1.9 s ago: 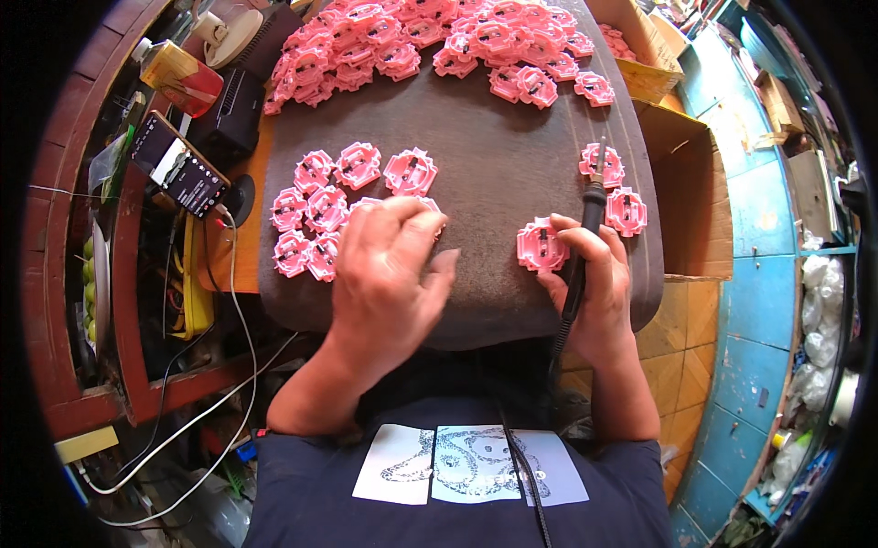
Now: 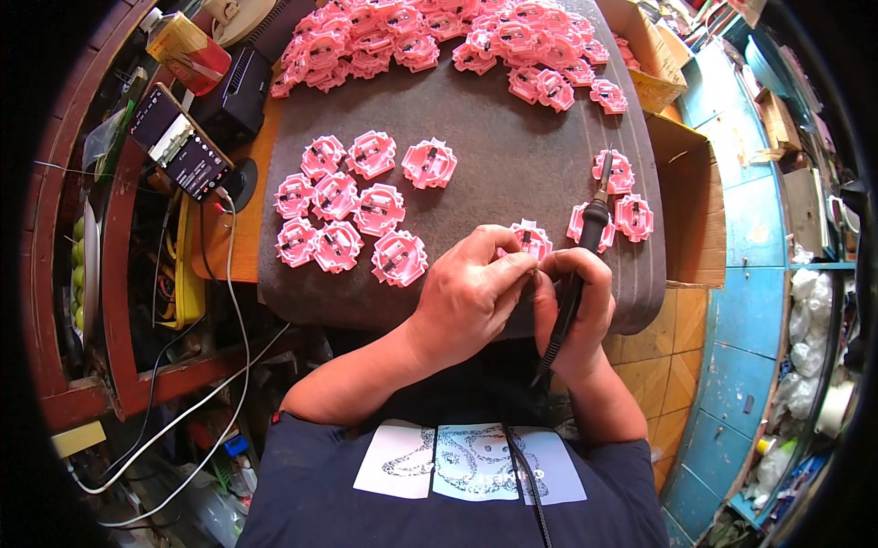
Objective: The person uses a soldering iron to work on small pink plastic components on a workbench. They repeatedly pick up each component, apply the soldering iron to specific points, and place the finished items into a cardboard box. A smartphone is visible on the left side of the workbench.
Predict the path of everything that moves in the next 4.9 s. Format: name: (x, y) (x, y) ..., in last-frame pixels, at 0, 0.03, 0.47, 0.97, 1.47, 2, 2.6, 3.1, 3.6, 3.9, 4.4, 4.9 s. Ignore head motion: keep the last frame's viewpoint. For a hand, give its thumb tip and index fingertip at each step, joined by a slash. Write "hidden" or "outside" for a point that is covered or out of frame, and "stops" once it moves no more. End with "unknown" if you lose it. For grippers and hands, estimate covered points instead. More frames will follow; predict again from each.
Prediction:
black soldering iron: (591, 233) (591, 233) (591, 264) (583, 253) (617, 275) (578, 344) (570, 348) (571, 348) (601, 319) (615, 300) (587, 234) (573, 221)
right hand: (536, 279)/(555, 257) (536, 279)/(556, 257) (529, 297)/(546, 288) (528, 291)/(543, 278) (558, 339)/(589, 297) (575, 369)/(581, 355) (568, 371)/(573, 355) (568, 370)/(578, 354) (576, 360)/(603, 336) (582, 335)/(601, 319) (531, 288)/(560, 244) (523, 282)/(546, 230)

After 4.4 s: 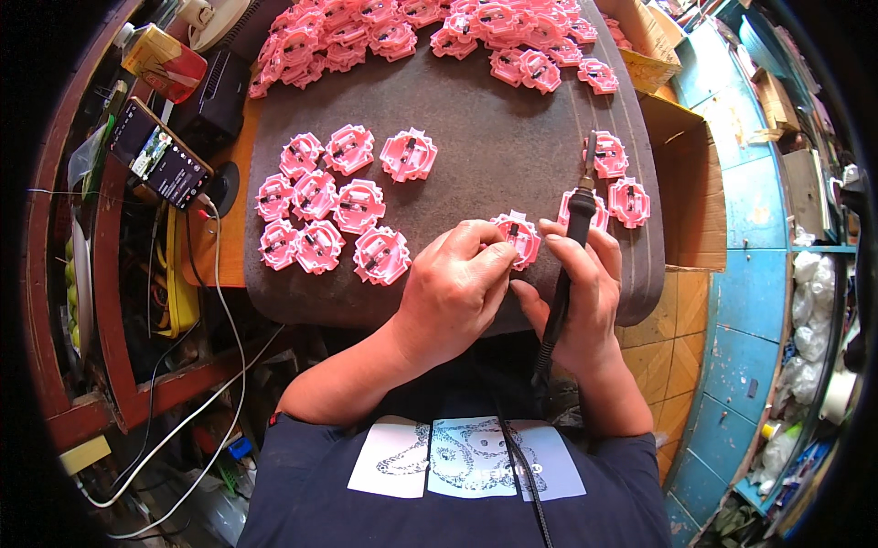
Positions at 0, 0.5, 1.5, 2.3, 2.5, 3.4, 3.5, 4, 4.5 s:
black soldering iron: (579, 222) (564, 209) (563, 206) (593, 194) (612, 196) (576, 250) (574, 246) (594, 273) (570, 263)
pink plastic component: (513, 240) (515, 240) (517, 240) (544, 219) (557, 212) stops
pink plastic component: (407, 155) (407, 155) (407, 155) (411, 154) (470, 184) (513, 253) stops
left hand: (505, 268)/(512, 254) (506, 269)/(513, 254) (506, 267)/(513, 253) (416, 192)/(413, 148) (456, 229)/(464, 179) (507, 302)/(523, 267) (507, 299)/(524, 269) (512, 284)/(519, 269) (511, 285)/(515, 271)
right hand: (522, 281)/(549, 234) (513, 275)/(534, 220) (516, 271)/(534, 218) (542, 246)/(567, 197) (551, 245)/(586, 201) (527, 285)/(548, 276) (526, 286)/(549, 272) (534, 296)/(562, 295) (521, 295)/(538, 285)

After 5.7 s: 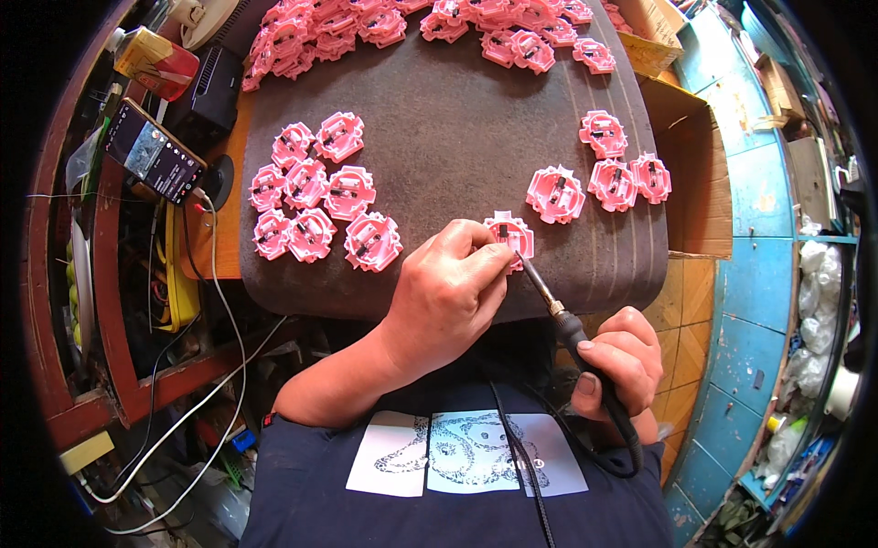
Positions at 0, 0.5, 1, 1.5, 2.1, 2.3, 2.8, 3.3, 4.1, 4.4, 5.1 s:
black soldering iron: (573, 336) (574, 336) (573, 339) (571, 336) (601, 323) (620, 292) (604, 244) (590, 231) (598, 235) (602, 238) (550, 206)
left hand: (503, 274)/(511, 253) (502, 270)/(509, 255) (497, 266)/(507, 255) (498, 268)/(507, 253) (499, 266)/(505, 255) (498, 266)/(505, 254) (497, 268)/(506, 254) (498, 268)/(510, 253) (502, 271)/(510, 252) (502, 267)/(513, 251) (402, 277)/(395, 248)
right hand: (572, 370)/(583, 342) (571, 368)/(582, 342) (570, 369)/(581, 343) (570, 369)/(582, 343) (582, 366)/(612, 331) (582, 346)/(618, 316) (545, 288)/(570, 265) (526, 278)/(553, 248) (530, 283)/(564, 254) (530, 283)/(568, 257) (504, 258)/(509, 227)

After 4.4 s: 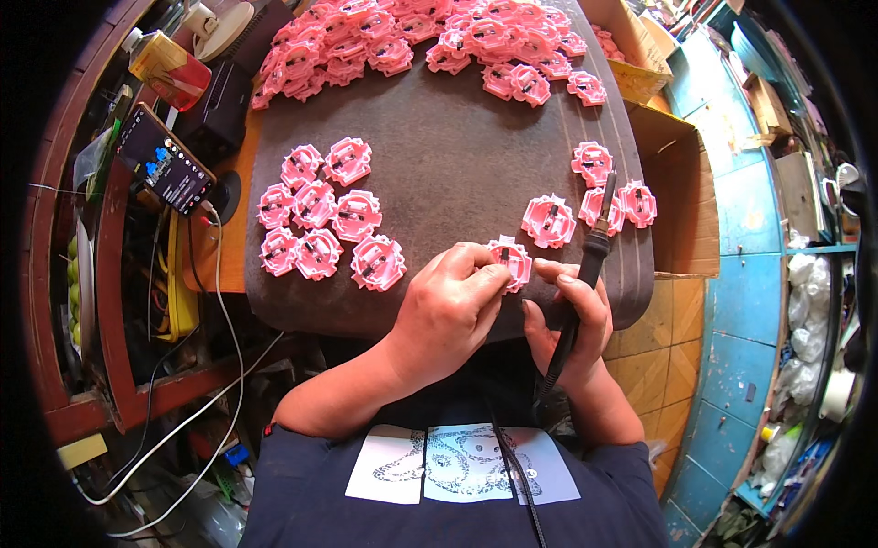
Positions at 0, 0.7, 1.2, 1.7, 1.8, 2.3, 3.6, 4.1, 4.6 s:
black soldering iron: (591, 260) (544, 231) (592, 218) (540, 228) (541, 228) (542, 222) (567, 279) (549, 336) (543, 334)
pink plastic component: (508, 264) (503, 259) (546, 229) stops
pink plastic component: (377, 263) (379, 260) (466, 245) (478, 245) (482, 242) stops
left hand: (498, 289)/(508, 273) (403, 297)/(398, 269) (467, 280)/(465, 265) (471, 278)/(474, 260) (471, 277)/(476, 256) (488, 278)/(493, 257) (482, 269)/(484, 257) stops
right hand: (524, 304)/(560, 278) (500, 280)/(505, 251) (531, 262)/(545, 228) (507, 285)/(503, 251) (509, 280)/(505, 253) (502, 277)/(507, 247) (531, 364)/(563, 293) (550, 362)/(556, 343) (543, 359)/(546, 340)

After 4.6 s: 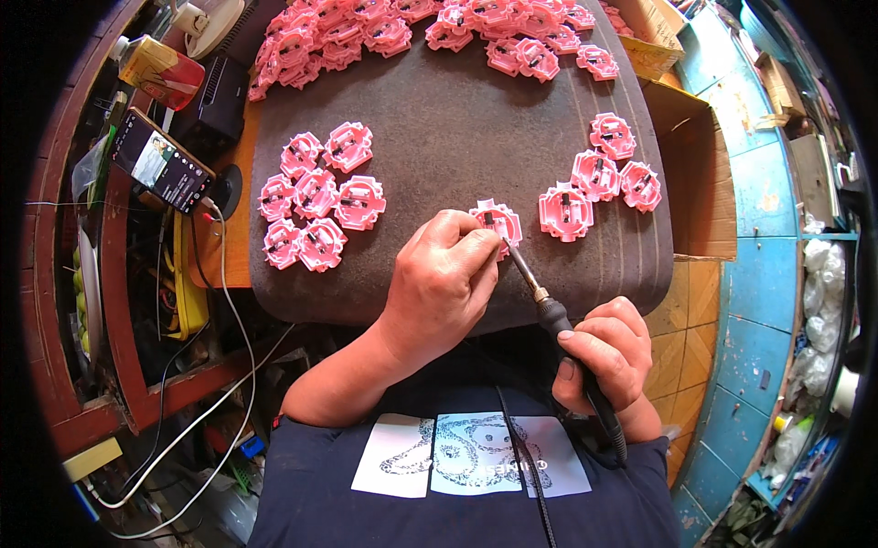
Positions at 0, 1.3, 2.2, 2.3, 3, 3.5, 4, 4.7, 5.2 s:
black soldering iron: (558, 323) (573, 318) (602, 250) (602, 246) (638, 216) (644, 220) (636, 217) (534, 175) (695, 170)
pink plastic component: (358, 203) (358, 203) (358, 203) (358, 203) (358, 203) (358, 203) (358, 203) (403, 204) (471, 218)
left hand: (489, 255)/(497, 243) (490, 255)/(495, 243) (490, 255)/(495, 243) (489, 255)/(494, 243) (495, 257)/(494, 246) (493, 258)/(495, 247) (499, 251)/(502, 236) (405, 241)/(408, 221) (461, 253)/(466, 237)
right hand: (558, 350)/(562, 331) (568, 351)/(580, 328) (557, 293)/(570, 275) (555, 289)/(569, 273) (561, 260)/(600, 234) (568, 263)/(607, 239) (556, 261)/(596, 237) (508, 234)/(502, 198) (632, 199)/(657, 167)

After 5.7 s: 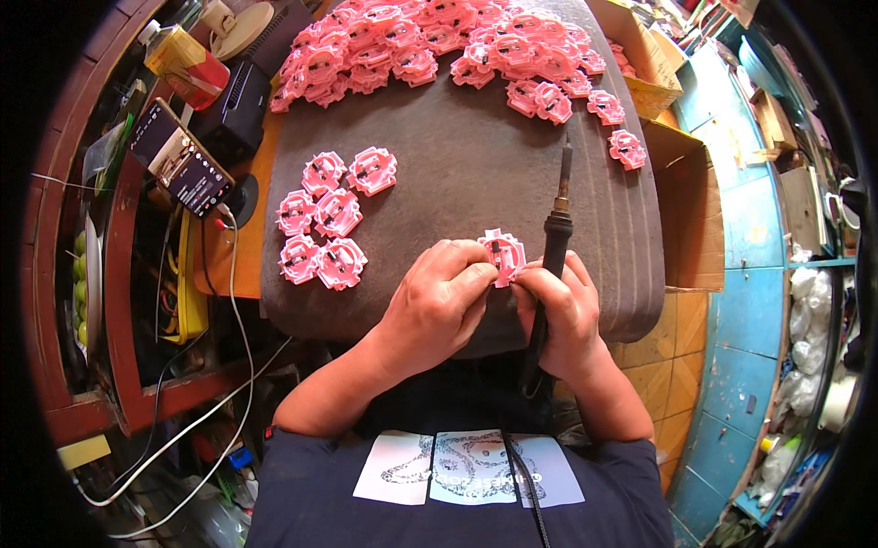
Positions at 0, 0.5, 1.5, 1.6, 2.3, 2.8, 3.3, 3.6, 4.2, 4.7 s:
black soldering iron: (556, 241) (556, 225) (556, 248) (565, 244) (561, 255) (569, 252) (574, 323) (555, 338) (552, 343) (577, 330)
left hand: (483, 289)/(496, 271) (501, 283)/(509, 265) (501, 277)/(503, 263) (501, 279)/(502, 264) (499, 276)/(502, 262) stops
right hand: (518, 294)/(518, 270) (518, 280)/(526, 260) (510, 291)/(521, 273) (510, 290)/(526, 272) (507, 292)/(521, 280) (516, 300)/(532, 280) (549, 374)/(577, 327) (546, 371)/(556, 346) (546, 373)/(550, 351) (560, 369)/(578, 340)

